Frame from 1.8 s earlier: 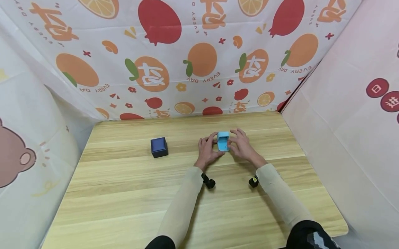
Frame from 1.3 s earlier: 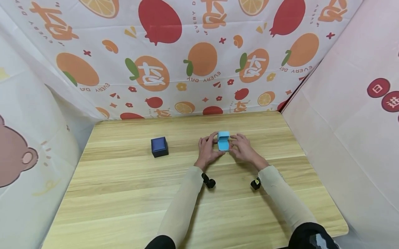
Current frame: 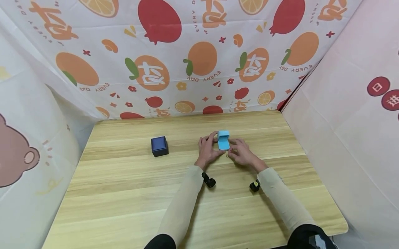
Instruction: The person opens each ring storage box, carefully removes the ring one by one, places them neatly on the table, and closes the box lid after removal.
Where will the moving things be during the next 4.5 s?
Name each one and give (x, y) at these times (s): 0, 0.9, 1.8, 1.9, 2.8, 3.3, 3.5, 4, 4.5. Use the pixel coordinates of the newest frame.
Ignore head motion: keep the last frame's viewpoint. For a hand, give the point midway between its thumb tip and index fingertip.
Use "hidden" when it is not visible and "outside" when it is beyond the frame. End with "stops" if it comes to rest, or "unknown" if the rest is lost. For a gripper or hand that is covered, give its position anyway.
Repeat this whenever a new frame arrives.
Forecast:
left hand: (212, 142) (211, 141) (211, 142) (211, 142) (211, 142) (211, 141) (211, 141) (210, 141) (203, 139)
right hand: (219, 157) (218, 158) (217, 158) (217, 158) (218, 156) (218, 156) (218, 155) (219, 155) (222, 149)

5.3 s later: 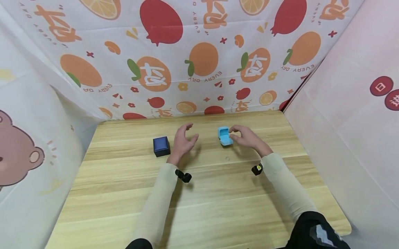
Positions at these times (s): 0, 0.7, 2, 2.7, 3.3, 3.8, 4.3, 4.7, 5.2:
left hand: (184, 129) (165, 128) (136, 139) (133, 147) (138, 149) (141, 148) (143, 147) stops
right hand: (219, 135) (206, 130) (186, 129) (174, 133) (164, 138) (159, 142) (157, 144) (156, 145) (153, 145)

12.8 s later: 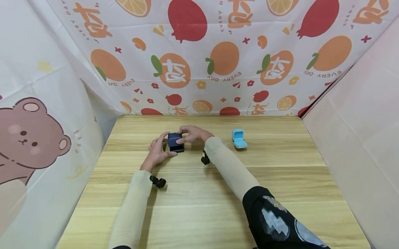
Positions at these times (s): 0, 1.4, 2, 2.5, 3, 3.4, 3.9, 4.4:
right hand: (166, 140) (166, 135) (165, 135) (165, 135) (165, 134) (165, 133) stops

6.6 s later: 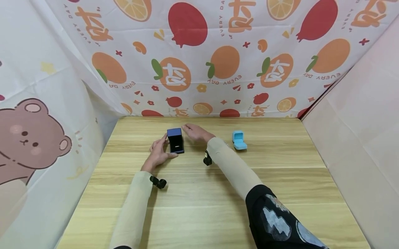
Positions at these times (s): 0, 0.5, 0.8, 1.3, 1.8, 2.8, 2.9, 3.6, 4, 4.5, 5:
right hand: (172, 125) (169, 121) (165, 123) (165, 129) (167, 136) (168, 144) (167, 144) stops

